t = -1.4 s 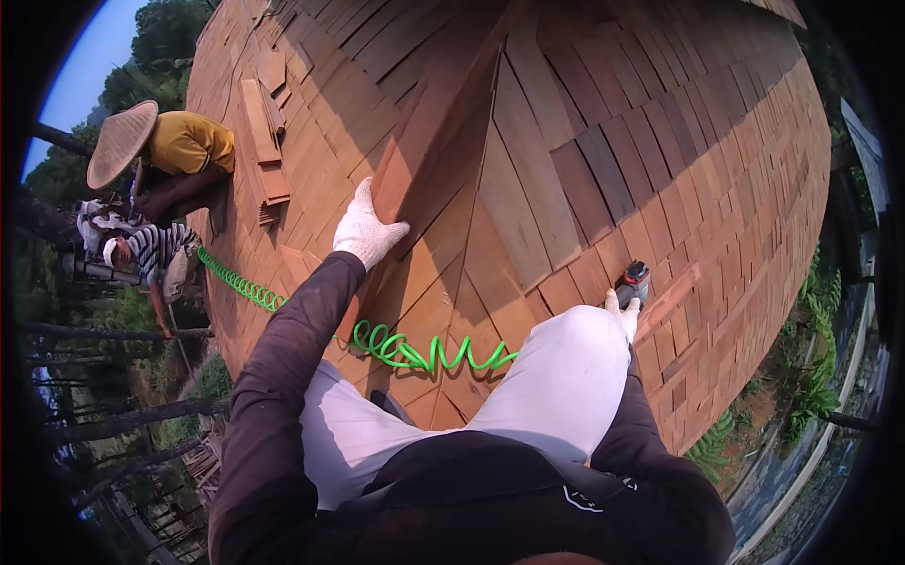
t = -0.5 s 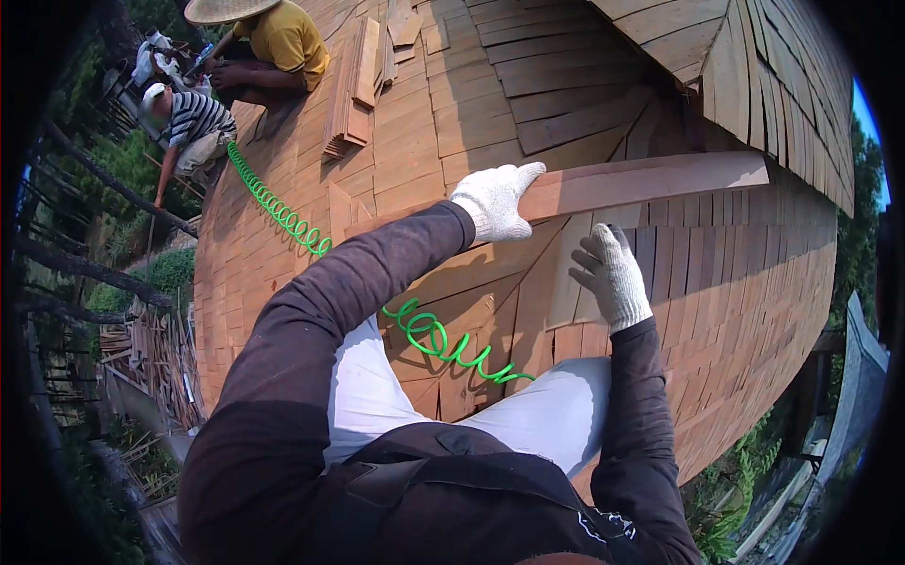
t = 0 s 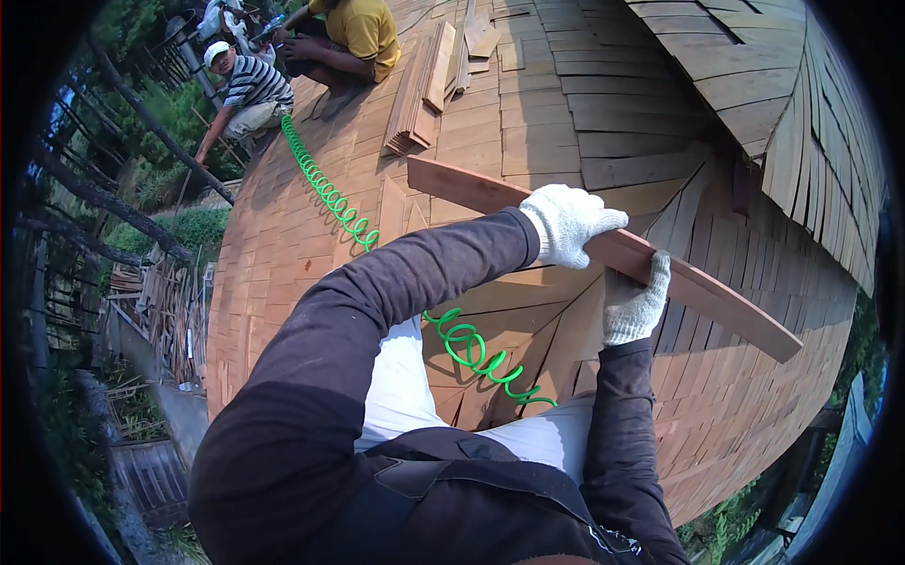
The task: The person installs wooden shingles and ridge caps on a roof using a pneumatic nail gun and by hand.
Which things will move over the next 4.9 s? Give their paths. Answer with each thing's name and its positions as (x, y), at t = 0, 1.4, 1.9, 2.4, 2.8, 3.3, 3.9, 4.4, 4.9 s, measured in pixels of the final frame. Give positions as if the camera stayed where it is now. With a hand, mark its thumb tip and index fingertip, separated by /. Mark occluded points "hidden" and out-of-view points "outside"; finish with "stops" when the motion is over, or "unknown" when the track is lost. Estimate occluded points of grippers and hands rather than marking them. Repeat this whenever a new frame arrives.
long V-shaped wooden ridge cap: (615, 250) (653, 271) (636, 330) (657, 437) (697, 477) (676, 527) (682, 479) (709, 457) (796, 394)
left hand: (583, 257)/(620, 220) (546, 237)/(549, 186) (778, 139)/(754, 71) (766, 150)/(740, 81) (764, 158)/(735, 85) (774, 168)/(743, 95) (784, 160)/(746, 99) (799, 269)/(762, 200) unknown
right hand: (664, 257)/(652, 249) (713, 286)/(704, 278) (667, 327)/(649, 319) (718, 415)/(688, 406) (739, 395)/(714, 396) (707, 475)/(681, 483) (709, 486)/(679, 480) (727, 440)/(698, 452) (799, 390)/(765, 415)

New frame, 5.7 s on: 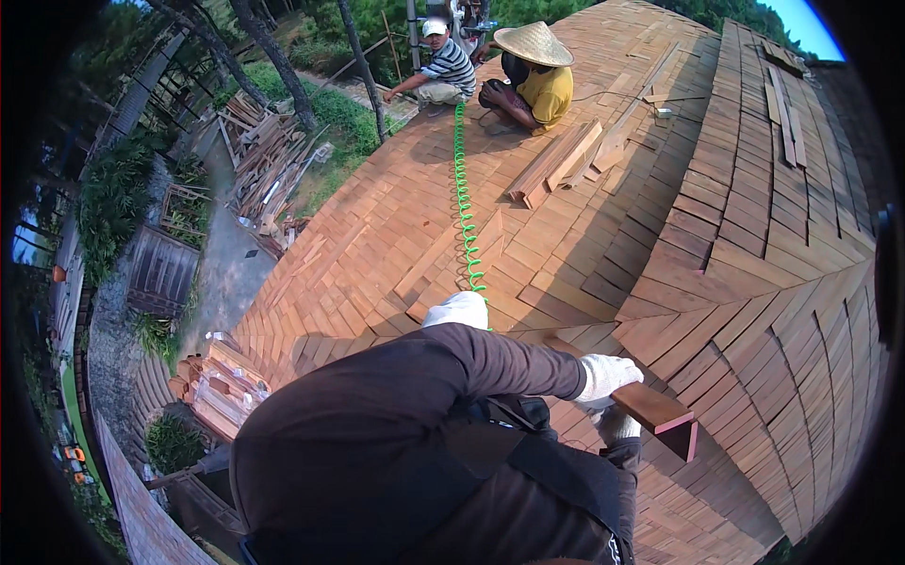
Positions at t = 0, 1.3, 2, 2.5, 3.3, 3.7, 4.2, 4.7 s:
long V-shaped wooden ridge cap: (636, 398) (326, 208) (378, 268) (374, 282) (379, 276) (389, 274) (369, 272) (396, 261)
left hand: (612, 404)/(633, 381) (336, 253)/(351, 217) (376, 288)/(364, 283) (381, 313)/(372, 301) (385, 303)/(373, 289) (393, 302)/(380, 288) (382, 301)/(372, 288) (401, 291)/(390, 277)
right hand: (631, 392)/(609, 388) (639, 318)/(657, 308) stops

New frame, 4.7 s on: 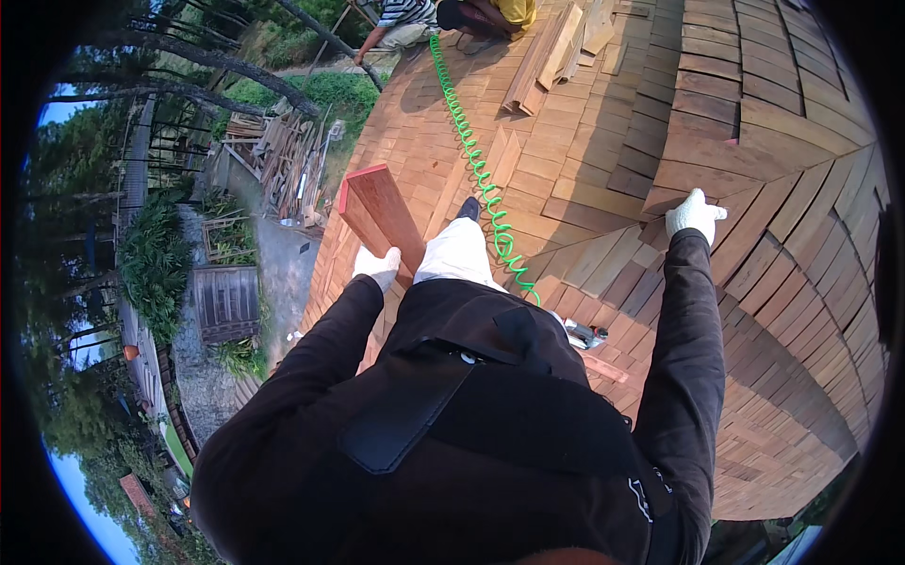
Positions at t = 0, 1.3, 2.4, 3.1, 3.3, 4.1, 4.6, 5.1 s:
long V-shaped wooden ridge cap: (382, 222) (377, 250) (353, 287) (360, 285) (355, 278) (405, 164) (436, 57) outside
left hand: (395, 250)/(384, 239) (380, 290)/(371, 269) (380, 309)/(373, 302) (383, 316)/(370, 304) (382, 311)/(368, 299) (406, 191)/(400, 181) (428, 69)/(426, 63) outside
right hand: (678, 210)/(695, 198) (682, 213)/(704, 194) (682, 209)/(702, 194) (679, 209)/(702, 190) (676, 209)/(698, 188) (676, 224)/(700, 210) (682, 241)/(700, 237) (676, 212)/(700, 234)

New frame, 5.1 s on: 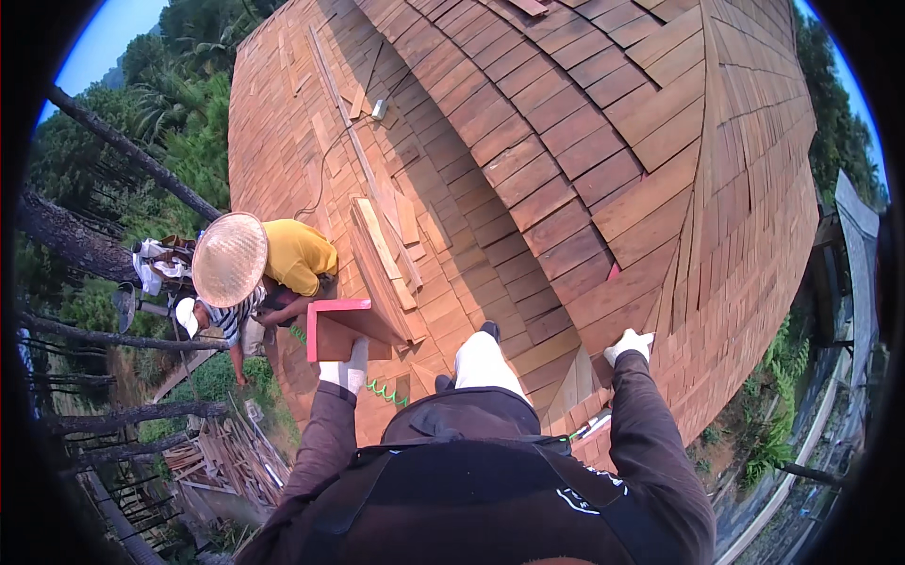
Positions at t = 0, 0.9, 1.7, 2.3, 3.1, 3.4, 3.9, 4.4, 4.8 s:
long V-shaped wooden ridge cap: (348, 328) (378, 256) (511, 223) (696, 154) (686, 170) (681, 194) (665, 211) (674, 224) (675, 218)
left hand: (363, 340)/(351, 327) (285, 215)/(296, 199) (485, 161)/(507, 170) (645, 150)/(631, 141) (392, 256)/(390, 262) (415, 239)/(414, 246) (422, 221)/(418, 219) (659, 227)/(693, 219) (658, 232)/(690, 237)
right hand: (609, 349)/(631, 336) (520, 352)/(559, 307) (551, 369)/(552, 337) (673, 216)/(708, 205) (668, 220)/(698, 222) (659, 250)/(688, 253) (636, 266)/(670, 280) (638, 260)/(670, 275) (549, 374)/(567, 393)

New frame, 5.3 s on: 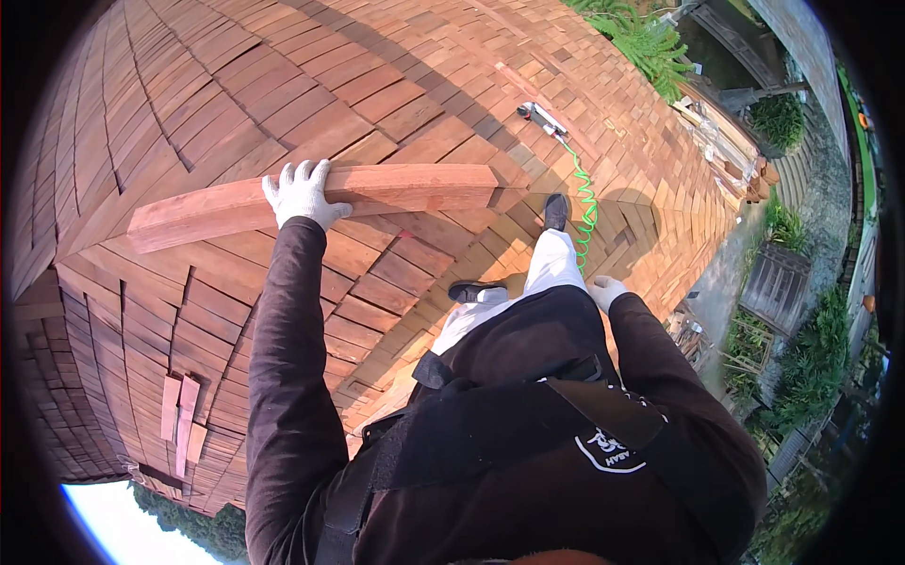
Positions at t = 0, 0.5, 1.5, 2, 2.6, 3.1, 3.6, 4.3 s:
long V-shaped wooden ridge cap: (318, 192) (312, 202) (418, 195) (337, 204) (326, 201) (337, 212) (396, 296) (377, 272)
pneumatic nail gun: (543, 119) (543, 119) (543, 119) (543, 119) (543, 119) (543, 119) (534, 114) (566, 114)
left hand: (344, 213)/(325, 164) (343, 216)/(318, 166) (318, 196)/(289, 248) (316, 194)/(289, 249) (328, 180)/(294, 241) (325, 194)/(294, 244) (294, 266)/(285, 279) (306, 252)/(307, 261)
right hand: (587, 289)/(598, 282) (542, 211)/(540, 177) (476, 206)/(447, 170) (475, 209)/(450, 170) (480, 208)/(455, 163) (491, 199)/(463, 167) (544, 131)/(552, 126) (575, 127)/(575, 125)

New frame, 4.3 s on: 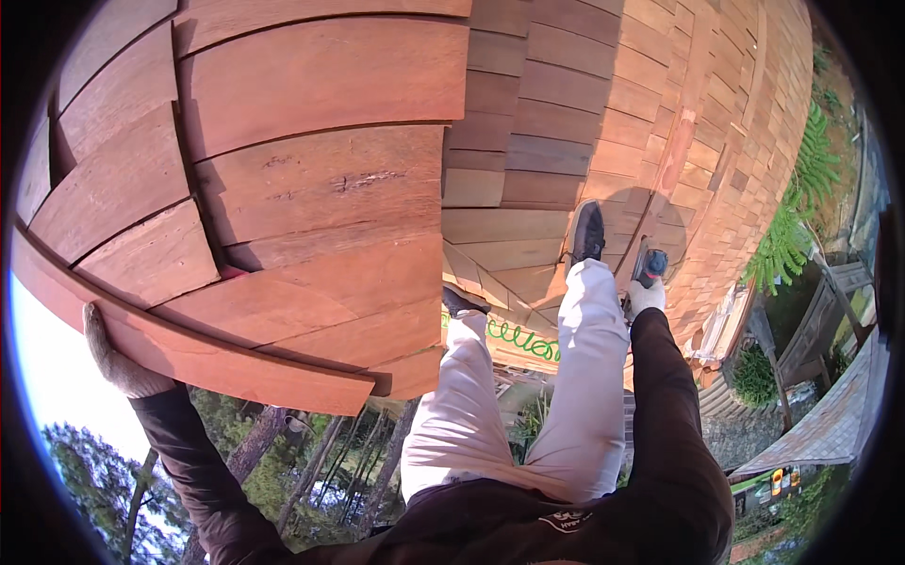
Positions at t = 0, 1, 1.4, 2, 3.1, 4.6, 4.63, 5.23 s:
long V-shaped wooden ridge cap: (170, 353) (179, 262) (165, 290) (176, 248) (205, 386) (336, 388) stops
pneumatic nail gun: (649, 266) (506, 436) (442, 410) (475, 441) (682, 343) hidden hidden (623, 423)
left hand: (96, 313)/(108, 284) (82, 218)/(70, 225) (55, 233)/(52, 264) (75, 210)/(73, 226) (235, 406)/(202, 378) (350, 395)/(354, 394) (349, 396)/(353, 395) (343, 395)/(345, 391)
right hand: (634, 282)/(638, 277) (509, 445)/(518, 426) (466, 425)/(464, 396) (480, 454)/(491, 430) (631, 371)/(655, 340) (499, 354)/(506, 327) (500, 354)/(507, 327) (563, 400)/(579, 382)

